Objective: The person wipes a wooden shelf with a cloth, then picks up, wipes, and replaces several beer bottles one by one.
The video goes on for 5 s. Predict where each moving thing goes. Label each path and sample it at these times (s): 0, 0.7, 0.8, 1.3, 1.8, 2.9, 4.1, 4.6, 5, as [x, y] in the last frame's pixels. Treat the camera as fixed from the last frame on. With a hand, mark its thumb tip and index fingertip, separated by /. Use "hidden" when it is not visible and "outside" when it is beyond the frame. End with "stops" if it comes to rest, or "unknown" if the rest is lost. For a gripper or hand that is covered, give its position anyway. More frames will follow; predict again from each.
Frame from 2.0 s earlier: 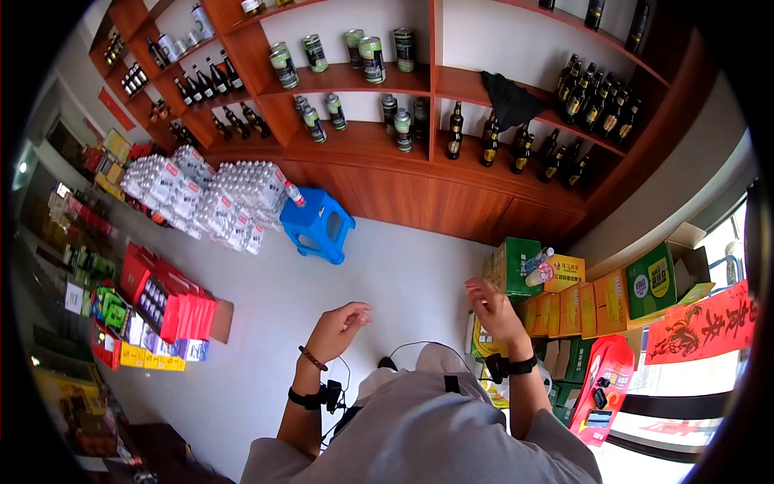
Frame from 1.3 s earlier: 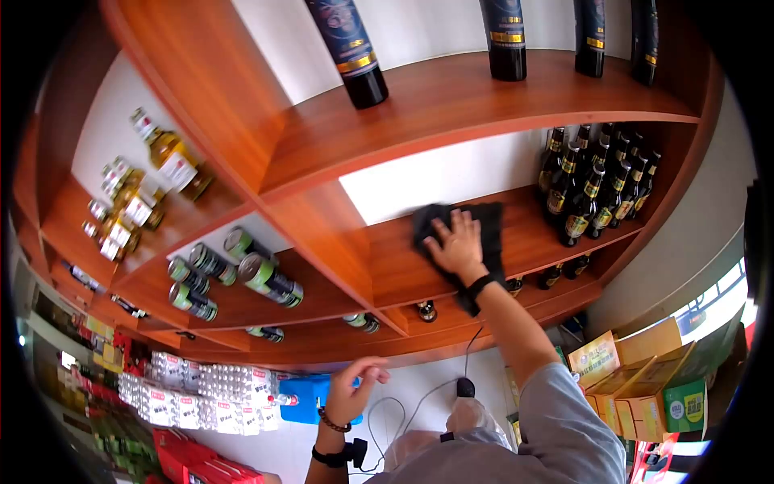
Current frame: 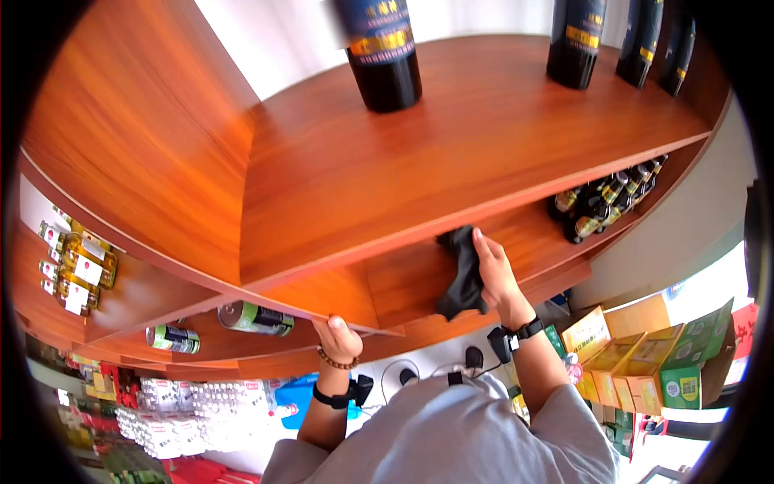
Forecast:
black cloth: [463, 273] [361, 289] [341, 284] [337, 303] [347, 285] [338, 309] [336, 371] [371, 334] [336, 310]
left hand: [333, 319]/[309, 283] [305, 328]/[308, 282] [304, 321]/[305, 281] [300, 327]/[307, 278] [290, 326]/[306, 273] [305, 311]/[310, 258] [277, 413]/[284, 367] [305, 390]/[302, 358] [301, 383]/[251, 355]
right hand: [475, 230]/[459, 237] [348, 273]/[334, 259] [331, 259]/[319, 250] [321, 254]/[310, 244] [334, 256]/[324, 244] [312, 233]/[304, 225] [356, 322]/[356, 319] [376, 265]/[360, 271] [330, 296]/[321, 291]

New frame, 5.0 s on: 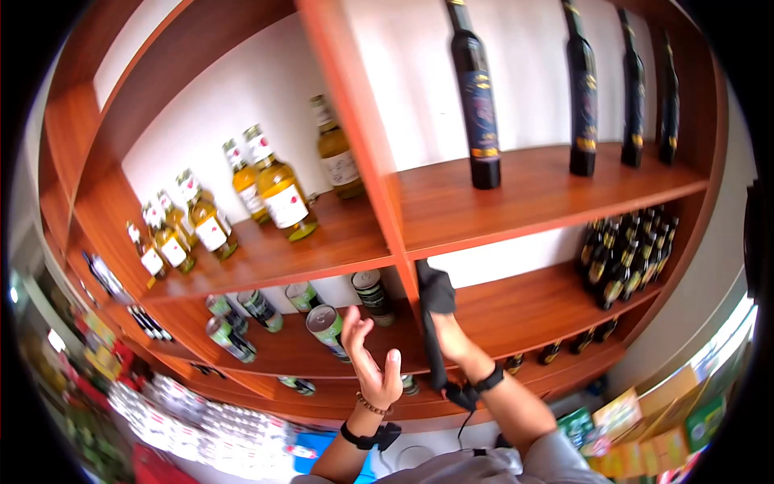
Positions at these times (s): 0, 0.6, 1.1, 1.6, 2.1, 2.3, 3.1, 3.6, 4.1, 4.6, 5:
black cloth: [434, 302] [436, 329] [432, 306] [548, 287] [497, 334] [489, 340] [531, 305] [527, 310] [501, 330] [509, 321] [500, 335]
left hand: [397, 349]/[367, 319] [423, 319]/[395, 297] [394, 339]/[400, 309] [393, 363]/[396, 326] [380, 387]/[383, 362] [382, 385]/[385, 362] [428, 322]/[421, 315] [426, 323]/[421, 318] [429, 324]/[423, 315] [410, 353]/[398, 328] [468, 367]/[466, 367]
right hand: [422, 308]/[412, 308] [429, 303]/[417, 308] [431, 283]/[424, 286] [532, 308]/[532, 297] [455, 347]/[455, 328] [483, 362]/[477, 335] [501, 316]/[500, 291] [497, 319]/[490, 301] [479, 348]/[471, 335] [515, 317]/[508, 315] [508, 349]/[506, 330]

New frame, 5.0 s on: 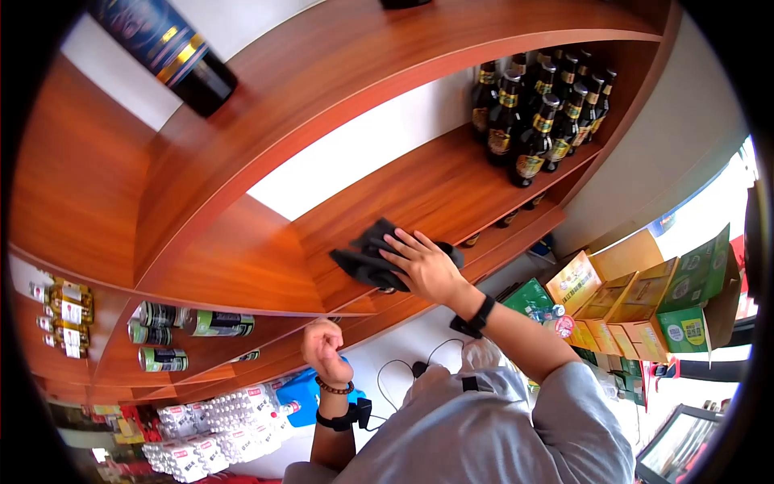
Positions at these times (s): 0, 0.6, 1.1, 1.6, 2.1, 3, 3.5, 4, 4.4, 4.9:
black cloth: [381, 257] [558, 250] [549, 233] [499, 231] [462, 267] [480, 282] [478, 266] [469, 272] [493, 220] [482, 208]
dark beer bottle with gold label: [532, 146] [532, 146] [543, 154] [500, 206] [447, 238] [421, 224] [418, 201] [431, 193] [423, 209] [437, 237]
left hand: [326, 344]/[334, 332] [528, 141]/[521, 120] [571, 128]/[560, 121] [561, 189]/[539, 172] [475, 199]/[466, 207] [366, 154]/[389, 187] [353, 195]/[354, 157] [440, 217]/[388, 183] [419, 228]/[382, 198] [432, 243]/[401, 216]
right hand: [397, 273]/[387, 248] [597, 248]/[576, 234] [560, 254]/[564, 229] [523, 241]/[527, 193] [474, 278]/[466, 242] [437, 291]/[426, 272] [425, 282]/[428, 247] [442, 236]/[430, 230] [471, 217]/[468, 188] [444, 192]/[443, 178]

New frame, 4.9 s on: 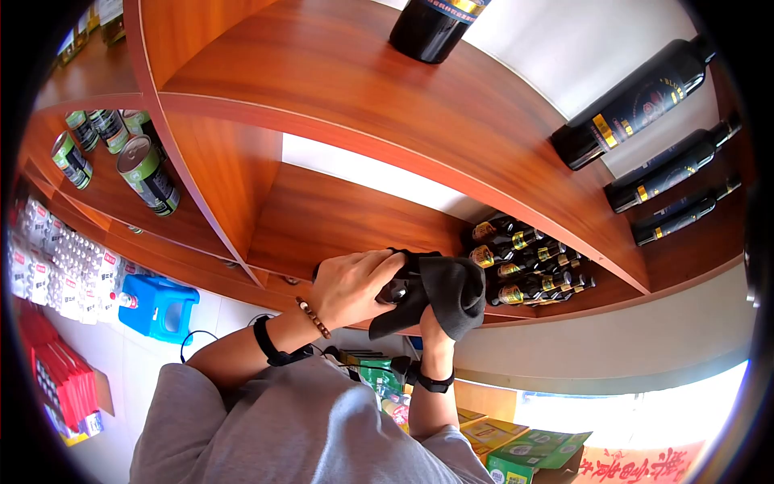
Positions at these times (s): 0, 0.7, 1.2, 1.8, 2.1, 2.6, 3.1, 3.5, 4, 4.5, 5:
black cloth: [438, 294] [444, 288] [452, 278] [450, 233] [414, 248] stops
dark beer bottle with gold label: [394, 288] [388, 295] [392, 289] [342, 237] [331, 215] [332, 205] [322, 175] [320, 184] [317, 188] [340, 176] [340, 176]
left hand: [399, 294]/[402, 259] [397, 312]/[393, 279] [405, 308]/[404, 268] [358, 263]/[341, 217] [352, 242]/[331, 196] [347, 236]/[324, 170] [327, 194]/[313, 170] [329, 187]/[312, 169] [325, 187]/[304, 163] [332, 234]/[324, 206] [436, 266]/[445, 246]
right hand: [444, 271]/[452, 262] [468, 279]/[437, 287] [465, 249]/[443, 266] [453, 224]/[447, 211] [418, 260]/[431, 238] [321, 249]/[327, 210] [320, 197]/[327, 171] [318, 192]/[325, 164] [313, 196]/[322, 168] [394, 257]/[402, 222] [483, 308]/[481, 299]

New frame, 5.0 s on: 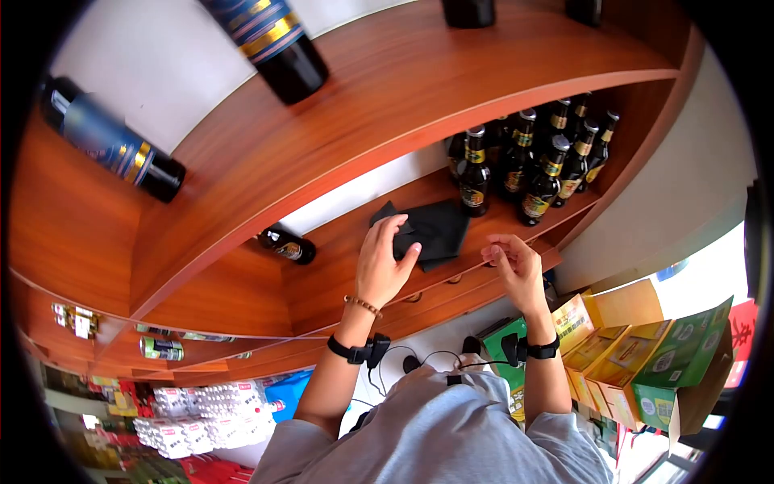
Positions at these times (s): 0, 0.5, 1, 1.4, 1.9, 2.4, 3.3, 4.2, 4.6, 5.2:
black cloth: [426, 230] [423, 269] [412, 258] [408, 252] [433, 260] [466, 282] [497, 220] [404, 309] [404, 300] [433, 284]
dark beer bottle with gold label: [474, 177] [474, 177] [474, 177] [474, 177] [474, 177] [474, 177] [444, 211] [368, 291] [352, 293] [354, 272]
left hand: [410, 246]/[402, 224] [415, 264]/[409, 257] [369, 240]/[365, 223] [411, 282]/[408, 276] [399, 225]/[403, 225] [508, 329]/[516, 316] [486, 214]/[476, 188] [386, 282]/[365, 305] [291, 233]/[301, 274] [277, 220]/[294, 245]
right hand: [494, 249]/[489, 240] [460, 286]/[460, 285] [475, 279]/[467, 274] [464, 304]/[453, 304] [450, 283]/[426, 277] [464, 311]/[469, 297] [449, 254]/[473, 202] [379, 332]/[378, 300] [372, 339]/[373, 306] [382, 299]/[394, 282]

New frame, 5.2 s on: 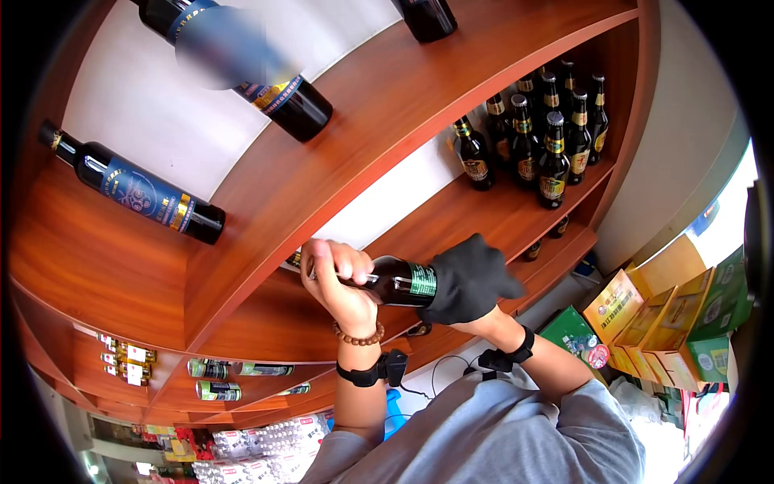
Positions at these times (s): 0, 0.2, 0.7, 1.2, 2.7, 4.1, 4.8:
black cloth: [469, 281] [469, 281] [469, 289] [460, 269] [417, 250] [431, 261] [431, 261]
dark beer bottle with gold label: [393, 282] [384, 273] [407, 257] [435, 258] [398, 295] [346, 302] [350, 298]
left hand: [313, 241]/[332, 261] [405, 280]/[369, 223] [437, 273]/[396, 237] [438, 283]/[406, 246] [398, 314]/[369, 289] [356, 314]/[323, 304] [353, 320]/[309, 309]
right hand: [425, 304]/[433, 285] [429, 295]/[436, 278] [444, 283]/[445, 274] [422, 277]/[424, 247] [409, 244]/[399, 229] [411, 281]/[423, 294] [360, 325]/[347, 304]

